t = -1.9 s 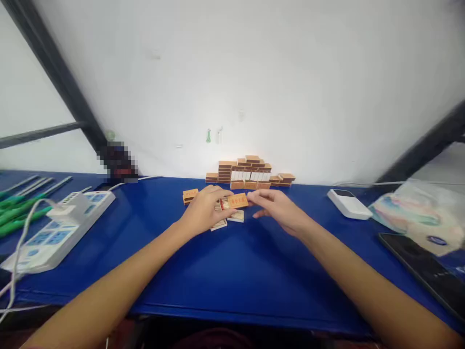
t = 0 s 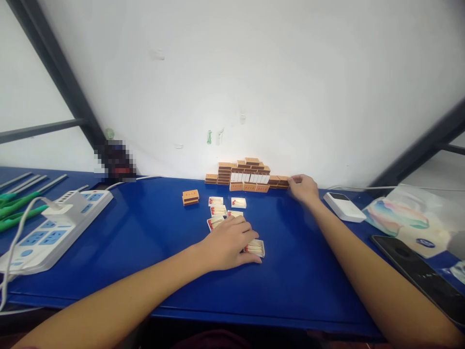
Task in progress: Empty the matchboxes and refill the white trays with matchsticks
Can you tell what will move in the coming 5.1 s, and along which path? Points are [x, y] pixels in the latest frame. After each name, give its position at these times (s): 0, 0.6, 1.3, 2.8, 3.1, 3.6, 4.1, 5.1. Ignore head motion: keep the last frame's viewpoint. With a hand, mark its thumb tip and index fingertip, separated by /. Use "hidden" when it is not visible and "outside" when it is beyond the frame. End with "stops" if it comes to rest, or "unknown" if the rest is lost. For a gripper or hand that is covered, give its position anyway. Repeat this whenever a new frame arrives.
orange matchbox sleeve: [190, 195] [190, 195] [226, 201] [286, 172] [275, 175] [274, 174] [274, 174] hidden
white match tray: hidden hidden [215, 204] [243, 222] [242, 228] [234, 239] stops
orange matchbox sleeve: [191, 201] [191, 201] [191, 201] [191, 201] [191, 201] [191, 201] [201, 190] [271, 178]
left hand: [264, 265]/[260, 240] [194, 202]/[186, 197] [231, 212]/[226, 199] [245, 236]/[243, 216] [245, 239]/[242, 222] [233, 238]/[233, 214] [200, 198]/[197, 194] [229, 211]/[226, 199]
right hand: [289, 179]/[290, 180] [295, 180]/[296, 184] [251, 188]/[251, 194] [289, 174]/[294, 178] [280, 176]/[280, 179] [286, 181]/[286, 185] [274, 184]/[274, 188] [274, 177]/[282, 185]

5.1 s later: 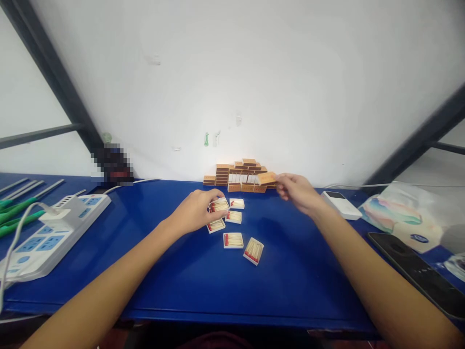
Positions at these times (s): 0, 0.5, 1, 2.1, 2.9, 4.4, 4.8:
orange matchbox sleeve: [267, 178] [285, 176] [283, 176] [282, 175] [282, 175] hidden hidden
white match tray: [219, 205] [193, 202] [194, 204] [195, 208] stops
orange matchbox sleeve: [209, 177] [209, 177] [209, 177] [211, 179] [263, 217] [278, 175] [278, 171]
white match tray: hidden hidden hidden hidden hidden [228, 202] [238, 212]
orange matchbox sleeve: [209, 183] [209, 183] [209, 183] [210, 185] [263, 227] stops
left hand: [227, 212]/[225, 201] [194, 206]/[190, 202] [201, 206]/[195, 202] [212, 187]/[209, 179] [270, 231]/[261, 218] [233, 210]/[227, 196] [243, 222]/[238, 205]
right hand: [271, 177]/[280, 186] [288, 176]/[294, 181] [275, 179]/[290, 176] [289, 177]/[292, 182] [289, 178]/[290, 182] [270, 174]/[274, 179] [280, 168]/[280, 175]

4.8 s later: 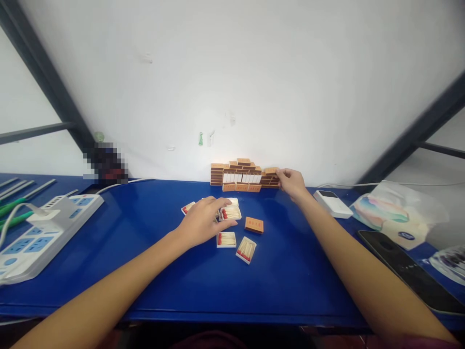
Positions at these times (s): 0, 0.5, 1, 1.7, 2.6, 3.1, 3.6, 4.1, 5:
white match tray: [231, 212] [232, 218] [233, 220] [240, 209] [245, 220] stops
orange matchbox sleeve: [254, 225] [254, 225] [254, 225] [254, 224] [239, 202] [233, 199] [228, 197] [231, 189] [275, 165]
white match tray: hidden hidden hidden hidden hidden hidden [216, 200] [215, 194] [211, 190]
left hand: [236, 222]/[231, 205] [236, 227]/[233, 209] [238, 229]/[234, 215] [244, 218]/[238, 204] [237, 211]/[234, 198] [233, 209]/[230, 197] [232, 208]/[226, 194] [228, 202]/[222, 190] [218, 198]/[217, 189]
right hand: [274, 167]/[274, 175] [273, 169]/[274, 173] [274, 173]/[275, 175] [255, 236]/[256, 223] [245, 210]/[236, 195] [242, 208]/[238, 188] [235, 200]/[237, 205] [260, 180]/[263, 187] [272, 165]/[280, 172]

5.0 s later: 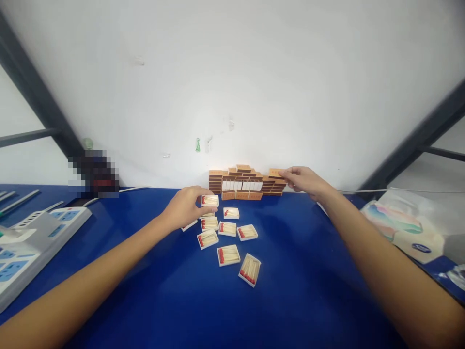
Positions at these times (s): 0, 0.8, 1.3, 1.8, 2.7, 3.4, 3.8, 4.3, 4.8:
white match tray: [210, 201] [202, 201] [205, 209] [204, 203] [217, 199] [218, 206] [217, 205] [218, 204] [217, 200]
white match tray: [231, 213] [231, 213] [231, 213] [231, 213] [238, 205] [234, 201] stops
bunch of red-tipped matchsticks: [210, 201] [202, 201] [205, 209] [204, 202] [217, 199] [218, 205] stops
left hand: [217, 209]/[216, 199] [208, 208]/[206, 203] [214, 216]/[212, 213] [210, 210]/[209, 206] [217, 206]/[221, 197] [219, 209]/[219, 198] [216, 211]/[218, 199] [217, 208]/[217, 206] [213, 199]/[217, 200]
right hand: [273, 172]/[283, 179] [279, 177]/[286, 183] [273, 184]/[284, 178] [229, 201]/[223, 200] [237, 211]/[235, 206] [237, 204]/[234, 204] stops

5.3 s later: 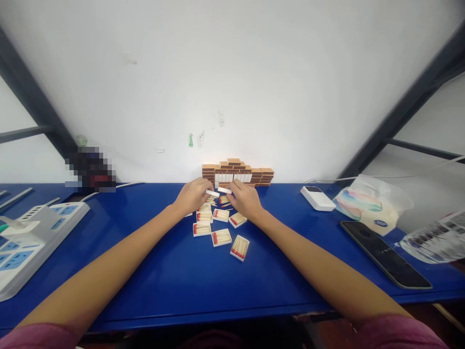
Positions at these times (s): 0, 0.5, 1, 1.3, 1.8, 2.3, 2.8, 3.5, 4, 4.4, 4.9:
white match tray: [212, 194] [208, 182] [208, 191] [221, 199] [227, 206] [276, 193] stops
white match tray: [225, 190] [234, 183] [264, 197] [265, 197] [277, 198] stops
left hand: [206, 193]/[211, 193] [205, 185]/[208, 184] [212, 191]/[208, 190] [224, 197]/[222, 196] [233, 196]/[232, 194] [193, 196]/[192, 195] [208, 198]/[206, 188] [213, 204]/[210, 195] [210, 204]/[208, 198] [207, 206]/[209, 199] [206, 202]/[208, 197]
right hand: [229, 192]/[228, 191] [237, 187]/[234, 182] [270, 191]/[269, 194] [264, 202]/[267, 197] [225, 213]/[221, 201] [274, 196]/[279, 194] [233, 209]/[228, 200] [226, 200]/[229, 198] [213, 206]/[213, 197] [212, 203]/[213, 199] [217, 218]/[222, 210]

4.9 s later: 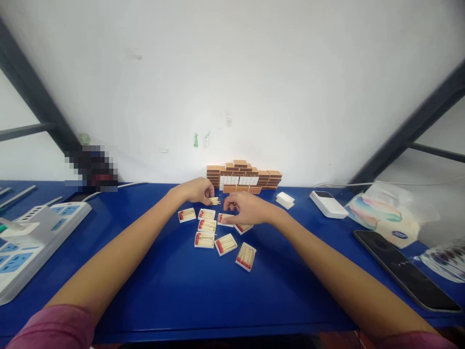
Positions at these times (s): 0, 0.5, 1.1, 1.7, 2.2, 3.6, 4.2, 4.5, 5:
white match tray: [225, 219] [230, 207] [231, 194] [230, 192] [231, 192] [197, 203] [198, 200] [197, 200] [195, 197]
bunch of red-tipped matchsticks: hidden [230, 207] [231, 194] [230, 203] stops
left hand: [210, 205]/[212, 200] [229, 221]/[227, 211] [231, 201]/[232, 191] [227, 199]/[228, 194] [228, 198]/[228, 193] [196, 196]/[197, 196] [195, 195]/[196, 193] stops
right hand: [222, 223]/[227, 214] [233, 215]/[232, 206] [234, 192]/[235, 194] [234, 195]/[234, 193] [237, 194]/[234, 193] [234, 210]/[236, 213] [228, 211]/[233, 214] [226, 213]/[232, 214] [237, 215]/[237, 217]

